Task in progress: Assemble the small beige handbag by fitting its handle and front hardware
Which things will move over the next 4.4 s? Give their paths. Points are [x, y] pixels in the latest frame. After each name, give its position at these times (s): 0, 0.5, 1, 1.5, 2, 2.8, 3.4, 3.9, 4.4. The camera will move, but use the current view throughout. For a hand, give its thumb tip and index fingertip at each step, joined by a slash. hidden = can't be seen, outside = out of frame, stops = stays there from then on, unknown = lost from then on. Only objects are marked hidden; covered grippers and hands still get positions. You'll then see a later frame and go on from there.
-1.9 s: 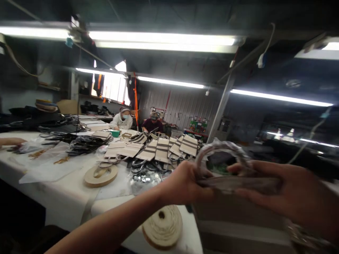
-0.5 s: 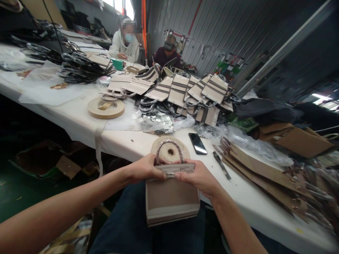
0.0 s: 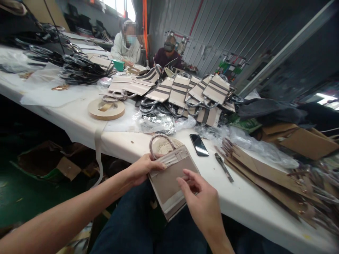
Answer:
small beige handbag with handle: [172, 182] [169, 191] [167, 190] [168, 191] [167, 190] [167, 188] [166, 188] [167, 188] [163, 187]
left hand: [169, 170]/[173, 162] [168, 180]/[171, 173] [169, 181]/[172, 176] [169, 181]/[171, 177] [171, 181]/[175, 174] [170, 180]/[173, 174] [170, 177]/[172, 172] [167, 178]/[170, 176] [167, 177]/[169, 179]
right hand: [182, 176]/[184, 171] [170, 175]/[168, 177] [169, 172]/[169, 175] [169, 176]/[168, 178] [173, 173]/[173, 174] [169, 174]/[168, 176] [169, 175]/[168, 176] [168, 174]/[169, 178] [169, 177]/[169, 179]

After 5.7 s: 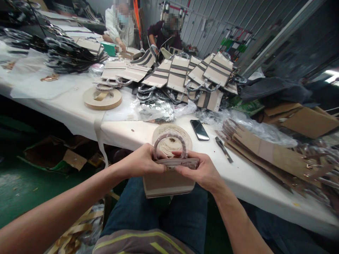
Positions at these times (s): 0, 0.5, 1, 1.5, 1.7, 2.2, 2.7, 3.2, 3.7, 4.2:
small beige handbag with handle: [168, 178] [170, 179] [170, 179] [168, 182] [170, 183] [171, 185] [171, 184] [172, 186] [174, 177] [174, 155]
left hand: [167, 171]/[174, 171] [167, 171]/[175, 171] [168, 170]/[174, 168] [165, 175]/[170, 178] [167, 176]/[173, 178] [164, 179]/[172, 181] [166, 179]/[170, 182] unknown
right hand: [176, 167]/[173, 154] [177, 169]/[173, 164] [176, 167]/[173, 162] [181, 174]/[179, 172] [182, 176]/[177, 167] [179, 177]/[178, 177] [180, 176]/[176, 171] [177, 176]/[179, 172] [182, 162]/[181, 149] [178, 136]/[178, 129]

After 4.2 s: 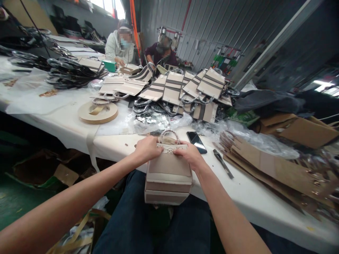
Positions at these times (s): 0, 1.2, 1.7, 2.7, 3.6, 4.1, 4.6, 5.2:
small beige handbag with handle: [168, 171] [167, 170] [168, 163] [168, 166] [161, 158] [161, 159] [163, 175] [163, 176]
small silver hardware piece: hidden hidden hidden [159, 114] [168, 151] stops
left hand: [162, 147]/[158, 145] [162, 148]/[163, 147] [161, 150]/[164, 147] [162, 151]/[163, 144] [165, 147]/[163, 146] [168, 148]/[168, 134] [174, 145]/[165, 144] [166, 152]/[165, 150]
right hand: [172, 150]/[173, 142] [176, 151]/[178, 140] [177, 144]/[176, 138] [160, 116]/[159, 117] [174, 153]/[170, 151] [174, 154]/[172, 151] [177, 155]/[172, 153] [175, 151]/[172, 152]

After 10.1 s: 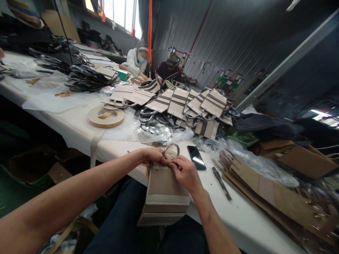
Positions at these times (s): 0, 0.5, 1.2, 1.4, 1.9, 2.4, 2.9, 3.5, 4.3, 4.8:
dark metal hand tool: [221, 183] [221, 183] [221, 183] [221, 183] [221, 183] [221, 183] [221, 183] [221, 183] [202, 167] [187, 165]
right hand: [172, 163]/[169, 165] [177, 166]/[175, 158] [174, 166]/[171, 165] [174, 166]/[171, 165] [177, 168]/[169, 167] [176, 174]/[166, 168] [177, 177]/[169, 168] [200, 167]/[201, 159] [216, 154]/[209, 170] [193, 151]/[188, 167]

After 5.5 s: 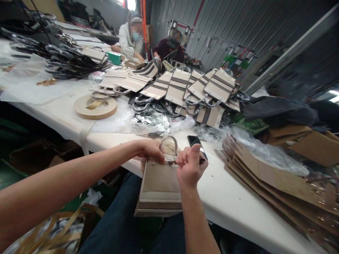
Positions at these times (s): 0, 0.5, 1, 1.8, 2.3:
dark metal hand tool: [183, 162] [182, 156] [178, 156] [170, 154] [177, 158]
right hand: [197, 145]/[188, 164] [196, 138]/[190, 158] [188, 131]/[188, 153] [173, 122]/[177, 138] [193, 138]/[188, 159]

